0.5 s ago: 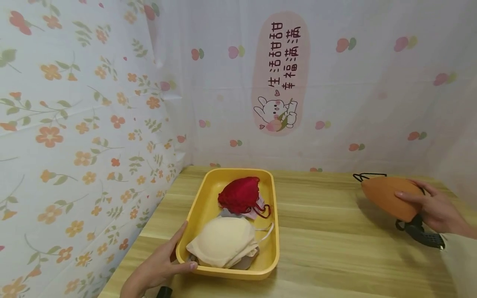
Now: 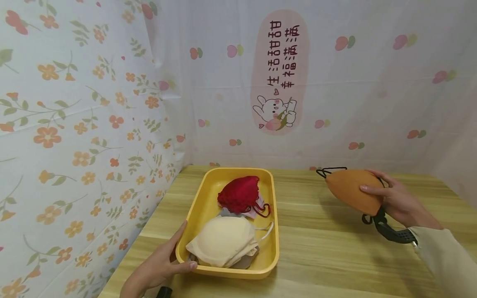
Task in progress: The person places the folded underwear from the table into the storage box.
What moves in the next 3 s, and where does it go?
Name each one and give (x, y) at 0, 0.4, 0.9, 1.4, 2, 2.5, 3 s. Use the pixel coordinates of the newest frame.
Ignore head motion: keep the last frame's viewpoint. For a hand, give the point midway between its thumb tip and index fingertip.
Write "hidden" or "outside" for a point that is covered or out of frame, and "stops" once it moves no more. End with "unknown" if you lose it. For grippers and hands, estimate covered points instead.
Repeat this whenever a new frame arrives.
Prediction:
folded orange bra with black straps: (356, 190) (332, 190) (309, 189) (278, 185) (257, 182) (248, 183) (237, 191)
right hand: (368, 179) (344, 177) (318, 177) (288, 175) (269, 172) (257, 173) (246, 181)

